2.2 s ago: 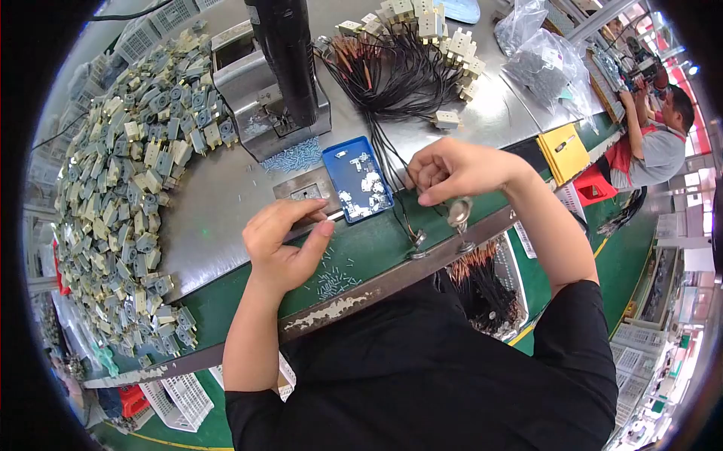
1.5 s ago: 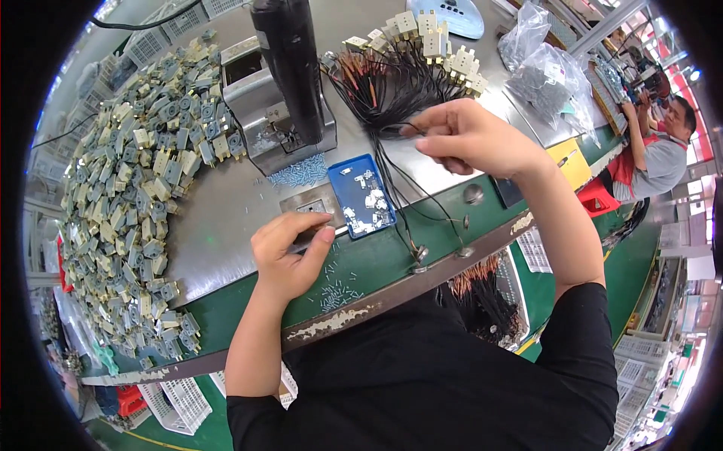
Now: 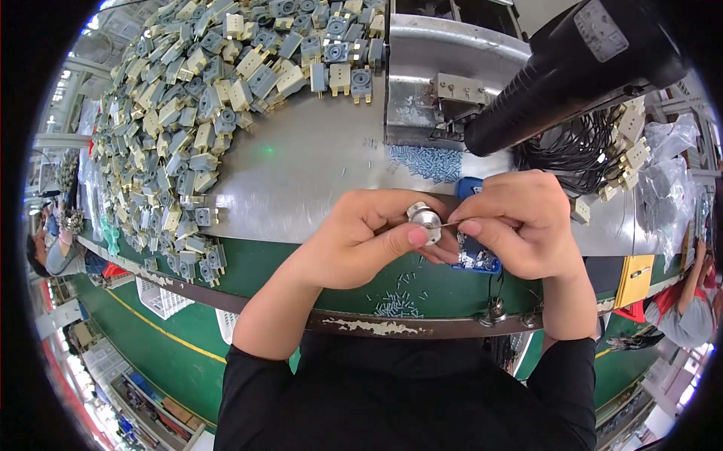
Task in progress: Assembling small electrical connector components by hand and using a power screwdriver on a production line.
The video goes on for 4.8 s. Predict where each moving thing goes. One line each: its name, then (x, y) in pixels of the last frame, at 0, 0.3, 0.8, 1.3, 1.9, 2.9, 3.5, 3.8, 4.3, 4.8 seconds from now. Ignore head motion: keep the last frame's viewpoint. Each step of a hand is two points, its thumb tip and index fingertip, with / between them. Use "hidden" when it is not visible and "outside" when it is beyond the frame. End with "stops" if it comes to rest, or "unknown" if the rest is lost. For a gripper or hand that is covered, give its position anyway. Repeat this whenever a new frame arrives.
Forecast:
round metal capsule with black lead: (425, 223) (433, 233) (424, 252) (419, 230) (415, 190) (421, 208) (475, 240) (481, 231) (464, 246) (497, 208)
grey and cream connector block: (319, 77) (319, 77) (319, 77) (319, 77) (319, 77) (319, 77) (314, 76) (306, 88) (365, 227) (344, 194)
left hand: (426, 223)/(446, 212) (434, 236)/(458, 214) (426, 285)/(423, 242) (427, 241)/(405, 226) (402, 185)/(403, 177) (428, 215)/(428, 189) (325, 80)/(302, 76) (302, 97)/(300, 77) (356, 250)/(337, 156) (331, 194)/(342, 143)
right hand: (463, 229)/(459, 220) (464, 234)/(463, 227) (449, 256)/(456, 248) (446, 229)/(459, 230) (453, 225)/(434, 185) (465, 231)/(432, 192) (500, 224)/(490, 204) (500, 210)/(493, 194) (496, 205)/(494, 199) (518, 200)/(507, 187)

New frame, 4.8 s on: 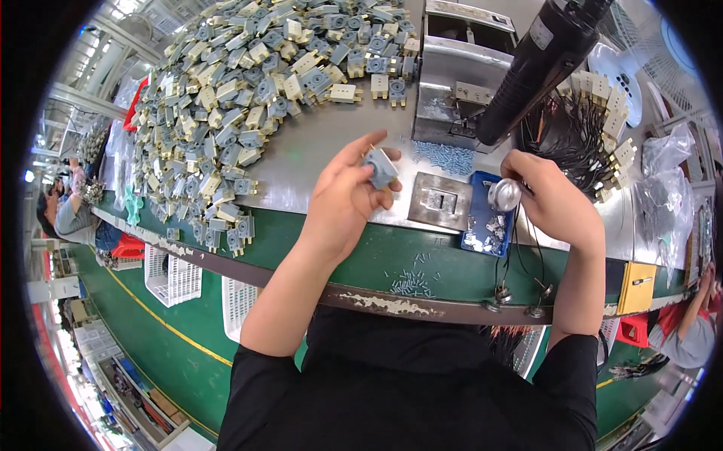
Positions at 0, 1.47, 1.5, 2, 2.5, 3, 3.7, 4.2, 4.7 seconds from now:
round metal capsule with black lead: (504, 195) (498, 214) (496, 214) (496, 198) (467, 183) (445, 181) (443, 203) stops
grey and cream connector block: (381, 168) (444, 203) (444, 203) (444, 203) (438, 206) (447, 202) (435, 204) stops
left hand: (372, 164)/(382, 131) (419, 162)/(417, 145) (421, 165)/(418, 148) (417, 177)/(427, 162) (438, 214)/(441, 198) (445, 195)/(453, 161) (443, 215)/(451, 193) stops
right hand: (521, 189)/(512, 177) (522, 207)/(508, 200) (522, 210)/(508, 203) (519, 213)/(514, 211) (499, 202)/(486, 195) (480, 197)/(473, 182) (483, 213)/(470, 204) (487, 203)/(476, 194) (489, 188)/(479, 177)

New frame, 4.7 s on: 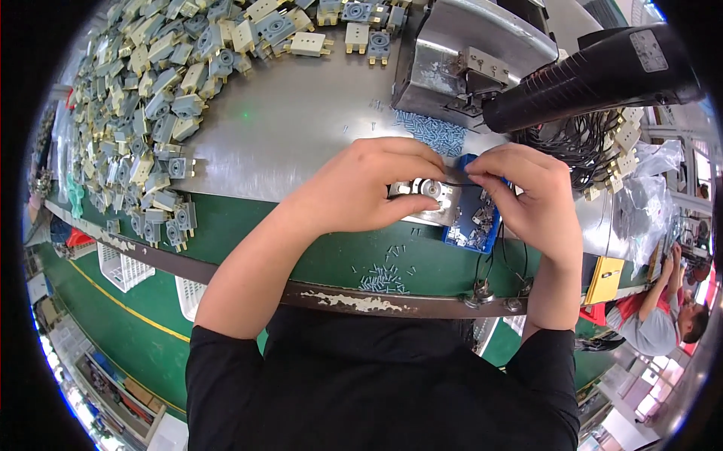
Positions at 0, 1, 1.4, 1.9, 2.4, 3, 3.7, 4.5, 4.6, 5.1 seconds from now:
black power screwdriver: (593, 79) (593, 79) (593, 79) (615, 58) (611, 43) (608, 37) (588, 138) (577, 185) (574, 188) (582, 195)
right hand: (484, 179)/(475, 165) (456, 189)/(457, 167) (512, 169)/(527, 154) (701, 136)/outside unknown

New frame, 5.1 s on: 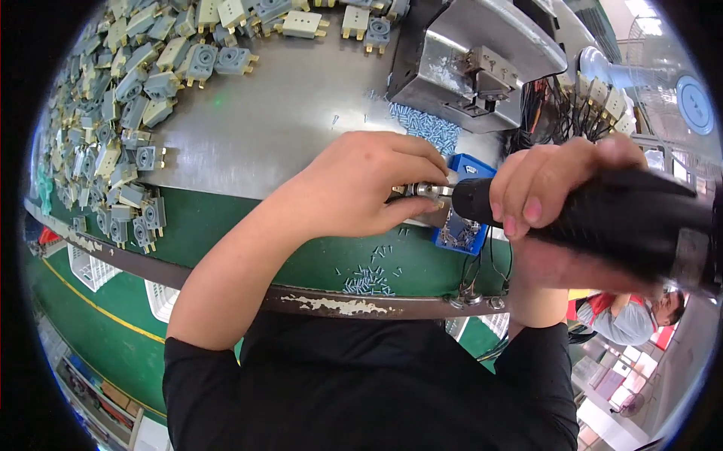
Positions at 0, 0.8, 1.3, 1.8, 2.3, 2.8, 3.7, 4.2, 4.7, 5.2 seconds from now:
round metal capsule with black lead: (427, 191) (422, 192) (422, 197) (422, 191) (423, 192) (422, 192) (430, 197) (426, 210) (429, 188) hidden
grey and cream connector block: (416, 192) (405, 197) (405, 200) (416, 194) (419, 194) (420, 194) (418, 193) (405, 198) (399, 175) (626, 130)
black power screwdriver: (599, 214) (632, 72) (627, 65) (594, 132) (585, 138) (572, 176) (614, 98) (628, 106) stops
left hand: (427, 205)/(441, 183) (420, 211)/(437, 186) (417, 215)/(437, 187) (423, 209)/(428, 185) (427, 211)/(423, 188) (428, 210)/(419, 188) (428, 215)/(449, 189) (423, 229)/(435, 204) (419, 201)/(413, 151) (421, 231)/(416, 179)

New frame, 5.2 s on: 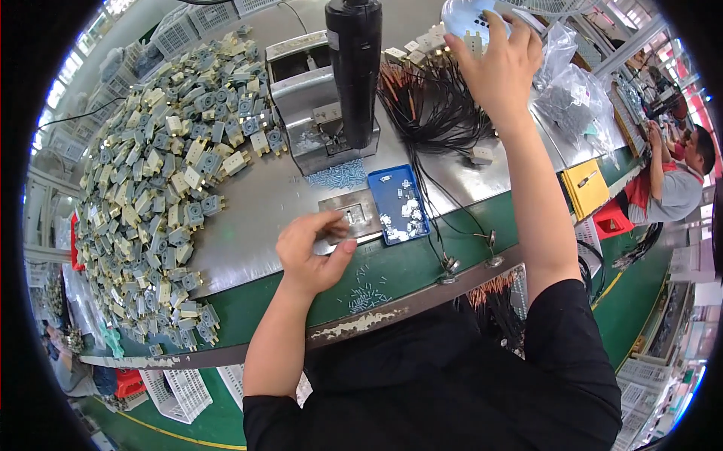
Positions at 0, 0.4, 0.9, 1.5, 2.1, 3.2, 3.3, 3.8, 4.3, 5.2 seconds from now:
round metal capsule with black lead: (495, 260) (496, 261) (535, 218) (449, 218) (339, 220) (366, 243) (366, 240) (348, 225) (334, 204) (441, 187)
thin dark hand tool with metal tip: hidden (360, 240) (363, 239) (308, 234) hidden hidden hidden hidden hidden hidden
left hand: (356, 241)/(334, 212) (370, 250)/(359, 239) (370, 248)/(362, 239) (326, 235)/(317, 208) (327, 217)/(348, 204) (362, 251)/(366, 233) (363, 249)/(366, 231) (326, 226)/(348, 213) (337, 210)/(329, 194) (238, 184)/(233, 170)
right hand: (462, 18)/(490, 14) (466, 213)/(471, 199) (503, 197)/(492, 182) (351, 211)/(358, 202) (363, 217)/(353, 208) (353, 228)/(382, 218) (348, 217)/(380, 217) (366, 207)/(337, 201) (370, 212)/(335, 191) (419, 211)/(408, 197)

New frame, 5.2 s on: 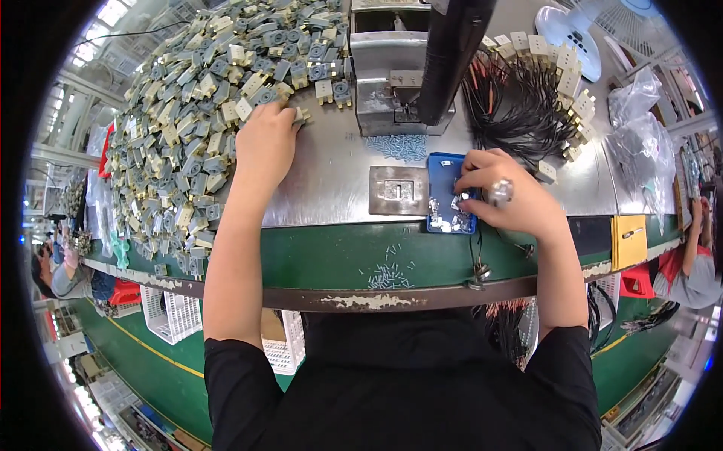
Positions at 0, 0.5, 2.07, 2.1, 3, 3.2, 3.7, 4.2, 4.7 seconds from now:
round metal capsule with black lead: (500, 192) (483, 165) (518, 198) (519, 197) (479, 175) (456, 161) (425, 168) (407, 190) (405, 194)
grey and cream connector block: (296, 115) (337, 181) (400, 192) (400, 192) (400, 192) (397, 192) (401, 194) (394, 192) (393, 196)
left hand: (292, 127)/(290, 112) (342, 201)/(335, 155) (344, 140)/(343, 128) (344, 139)/(343, 129) (385, 187)/(392, 178) (399, 199)/(400, 186) (403, 210)/(404, 186) (407, 205)/(408, 178) (405, 208)/(409, 182)
right hand: (471, 208)/(465, 191) (463, 185)/(467, 175) (473, 205)/(476, 190) (473, 206)/(476, 190) (492, 186)/(477, 184) (474, 178)/(463, 169) (450, 182)/(445, 176) (435, 196)/(432, 187) (441, 201)/(426, 189)

